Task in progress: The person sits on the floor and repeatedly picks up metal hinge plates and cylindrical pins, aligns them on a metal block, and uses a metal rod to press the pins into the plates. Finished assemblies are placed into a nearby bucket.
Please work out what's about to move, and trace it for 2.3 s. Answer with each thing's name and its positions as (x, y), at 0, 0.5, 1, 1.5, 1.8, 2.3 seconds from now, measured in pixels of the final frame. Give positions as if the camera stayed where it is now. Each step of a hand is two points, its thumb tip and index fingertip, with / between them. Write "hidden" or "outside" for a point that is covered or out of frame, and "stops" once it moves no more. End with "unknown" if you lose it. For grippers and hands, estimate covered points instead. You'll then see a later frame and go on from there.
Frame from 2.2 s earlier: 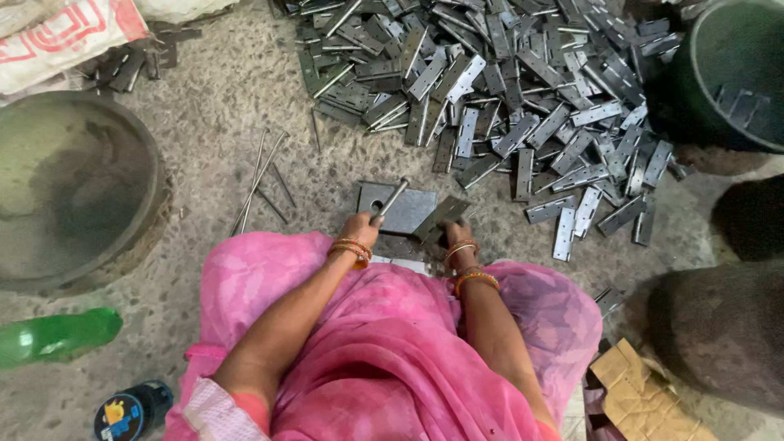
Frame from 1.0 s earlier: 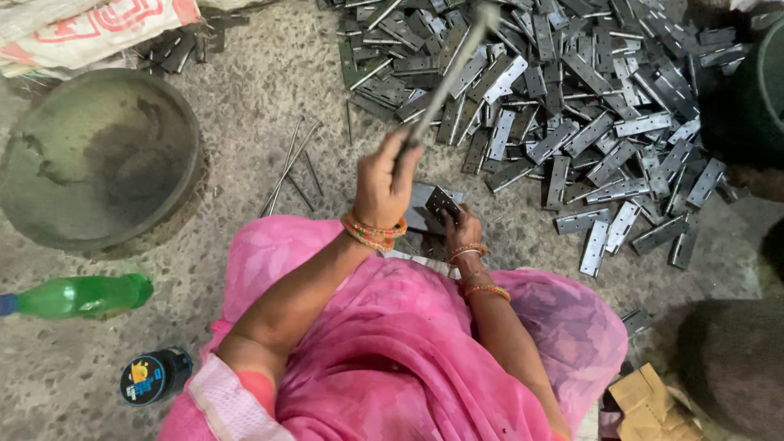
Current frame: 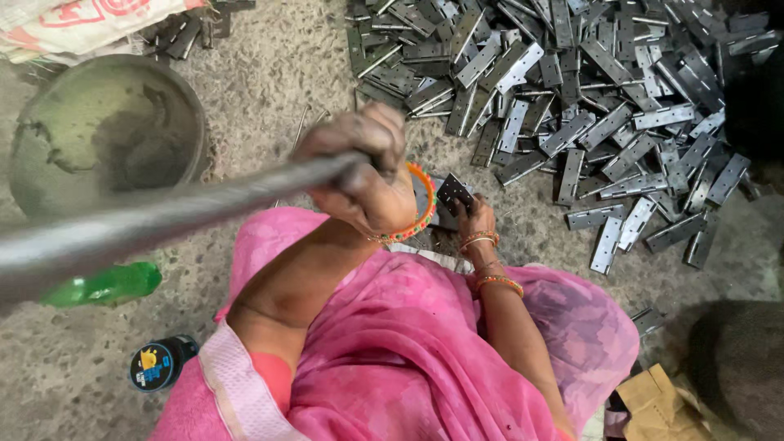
long metal rod with bolt head: (165, 220) (451, 159) (438, 188) (347, 157) (362, 160) (379, 155)
bunch of steel hinges: (454, 195) (454, 194) (449, 205) (442, 208) (467, 199) outside
left hand: (360, 190)/(375, 158) (431, 182)/(425, 180) (421, 213)/(414, 207) (356, 173)/(355, 187) (363, 176)/(358, 184) (378, 176)/(375, 176)
right hand: (456, 199)/(464, 198) (456, 199)/(465, 197) (451, 204)/(461, 197) (444, 197)/(447, 196) (484, 196)/(479, 197) outside

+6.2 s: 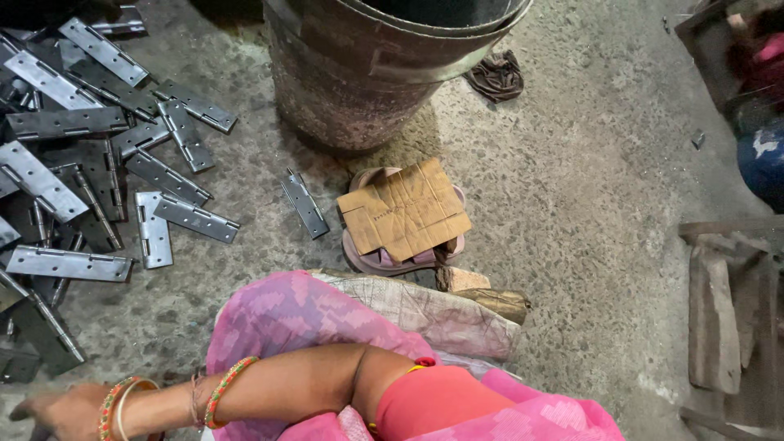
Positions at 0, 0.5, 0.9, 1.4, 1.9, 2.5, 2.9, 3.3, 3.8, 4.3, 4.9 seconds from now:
steel butt hinge: hidden hidden hidden (46, 419) (102, 416) (151, 424) (141, 432) outside stops
steel butt hinge: (16, 321) (16, 321) (16, 321) (16, 321) (16, 321) (16, 321) (16, 321) (14, 320) (43, 326) (45, 430) (106, 440)
right hand: (18, 439)/outside outside outside outside/(50, 394) (177, 334)/(171, 331) (161, 278)/(140, 246) (164, 286)/(136, 263) (170, 282)/(144, 255) (170, 288)/(141, 265) (161, 278)/(136, 259) (158, 292)/(131, 275)

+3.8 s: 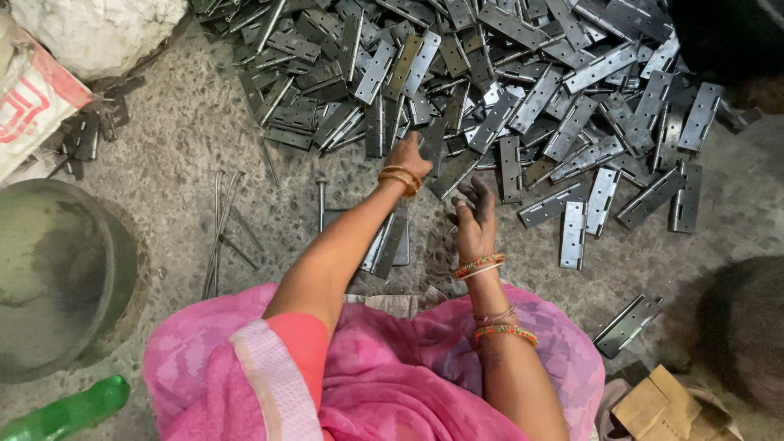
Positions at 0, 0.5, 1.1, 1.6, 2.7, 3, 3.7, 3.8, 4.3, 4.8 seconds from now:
steel butt hinge: (431, 146) (367, 173) (357, 208) (428, 212) (388, 237) stops
steel butt hinge: hidden (435, 145) (435, 145) (435, 145) (435, 145) (435, 145) (416, 143) (403, 168) (317, 129) (353, 200)
left hand: (432, 163)/(416, 133) (369, 169)/(363, 161) (361, 218)/(351, 207) (416, 227)/(406, 210) (389, 242)/(378, 227) (435, 189)/(419, 172) (408, 165)/(405, 149) (393, 170)/(393, 169) (333, 156)/(315, 139) (355, 207)/(344, 197)
right hand: (463, 205)/(476, 178) (467, 194)/(477, 172) (454, 197)/(463, 173) (423, 207)/(432, 192) (480, 189)/(492, 172) (476, 194)/(488, 175) (468, 198)/(481, 178) (468, 196)/(480, 177) (476, 187)/(483, 170) (457, 187)/(463, 171)

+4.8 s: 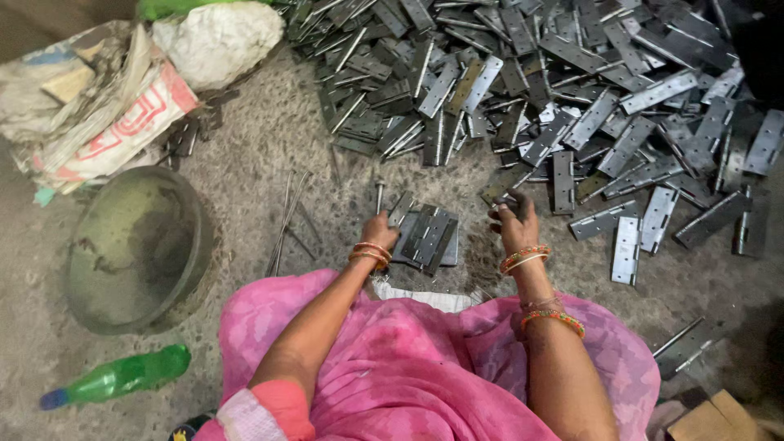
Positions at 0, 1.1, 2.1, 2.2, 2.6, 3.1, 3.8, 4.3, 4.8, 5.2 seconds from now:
steel butt hinge: (401, 209) (394, 220) (463, 225) (463, 226) (446, 236) (432, 235) stops
steel butt hinge: (434, 138) (434, 138) (434, 138) (434, 138) (434, 138) (434, 138) (434, 138) (425, 137) (414, 178) (409, 196)
left hand: (401, 218)/(391, 208) (397, 234)/(386, 228) (441, 230)/(450, 233) (442, 233)/(452, 235) (436, 236)/(434, 229) (426, 259)/(416, 243) (428, 198)/(418, 188) (429, 164)/(409, 151) (416, 182)/(411, 175) (402, 206)/(396, 191)
right hand: (503, 206)/(510, 191) (497, 212)/(505, 194) (463, 228)/(466, 212) (462, 230)/(465, 215) (489, 211)/(513, 193) (505, 205)/(524, 189) (507, 207)/(522, 189) (502, 212)/(516, 196) (519, 204)/(528, 190) (516, 209)/(525, 194)

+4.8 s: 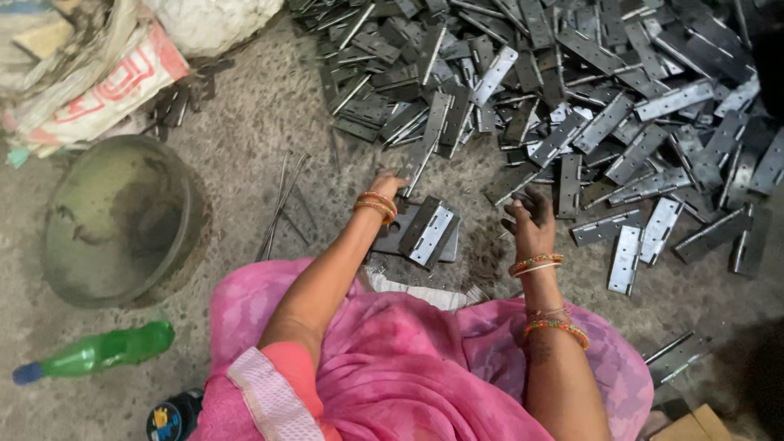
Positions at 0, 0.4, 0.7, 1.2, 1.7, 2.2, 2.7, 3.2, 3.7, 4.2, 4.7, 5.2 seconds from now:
steel butt hinge: (420, 225) (420, 225) (420, 225) (420, 225) (420, 225) (420, 225) (420, 225) (420, 225) (420, 225) (435, 240) (467, 244) (460, 192)
steel butt hinge: (443, 240) (443, 240) (443, 240) (443, 240) (443, 240) (443, 240) (443, 240) (443, 240) (443, 240) (446, 240) (478, 241) (468, 189)
steel butt hinge: (431, 234) (431, 234) (431, 234) (431, 234) (431, 234) (431, 234) (431, 234) (431, 234) (431, 234) (436, 241) (468, 245) (457, 193)
steel butt hinge: (415, 169) (412, 184) (409, 194) (465, 222) (497, 203) (504, 205) (480, 218) (450, 202) (450, 213) (466, 223) (501, 222) (504, 177)
left hand: (414, 172)/(409, 163) (398, 195)/(393, 179) (410, 206)/(406, 198) (467, 231)/(466, 216) (522, 203)/(510, 197) (496, 185)/(493, 186) (486, 204)/(481, 204) (460, 215)/(452, 205) (457, 228)/(444, 218) (467, 243)/(464, 229) (510, 246)/(493, 233) (512, 205)/(500, 186)
right hand: (517, 203)/(527, 189) (513, 206)/(523, 192) (514, 215)/(525, 198) (493, 208)/(492, 203) (532, 192)/(532, 179) (523, 201)/(525, 194) (516, 214)/(512, 204) (521, 226)/(522, 218) (490, 229)/(494, 222) (495, 223)/(496, 233) (513, 225)/(529, 243) (483, 183)/(494, 173)

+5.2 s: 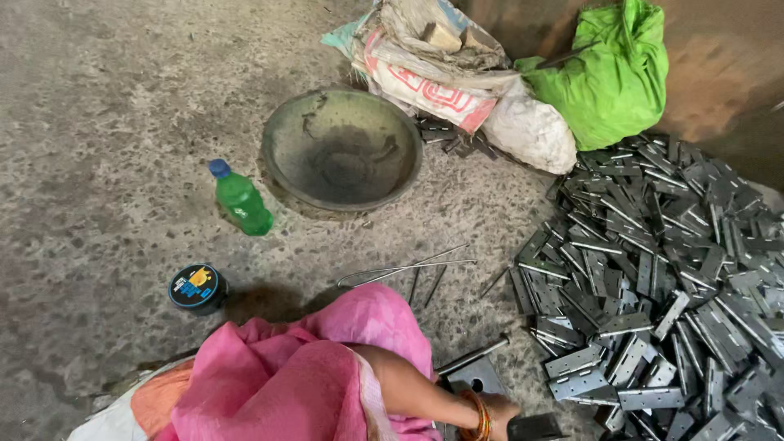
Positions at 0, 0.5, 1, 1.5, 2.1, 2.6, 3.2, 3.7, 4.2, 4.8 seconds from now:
long metal rod with bolt head: (472, 355) (472, 355) (472, 355) (472, 341) (472, 341) (468, 338) (479, 338) (548, 425) (592, 395) (536, 422)
steel butt hinge: (534, 428) (516, 438) (502, 427) (513, 431) (522, 430) (516, 432) (521, 434) outside outside outside
steel butt hinge: (534, 428) (516, 440) (497, 428) (499, 426) (505, 427) (500, 426) stops
steel butt hinge: (534, 428) (515, 438) (504, 426) (520, 434) (530, 432) (523, 434) (532, 439) outside outside outside
steel butt hinge: (534, 428) outside (487, 430) (473, 417) (475, 421) (471, 416) (464, 403) (461, 386) (463, 389) (468, 393)
left hand: outside/(515, 419) (502, 435)/(522, 410) (471, 385)/(484, 371) (436, 342)/(435, 331) (433, 341)/(432, 336) (435, 340)/(430, 332) (449, 334)/(440, 332) (447, 360)/(461, 346) (456, 339)/(474, 331) (456, 373)/(468, 363)
right hand: (507, 401)/(519, 403) (500, 426)/(533, 416) (471, 416)/(489, 415) (456, 403)/(479, 400) (456, 405)/(479, 402) (453, 402)/(476, 399) (447, 391)/(469, 388) (444, 375)/(465, 371) (450, 377)/(467, 375) (454, 383)/(472, 379)

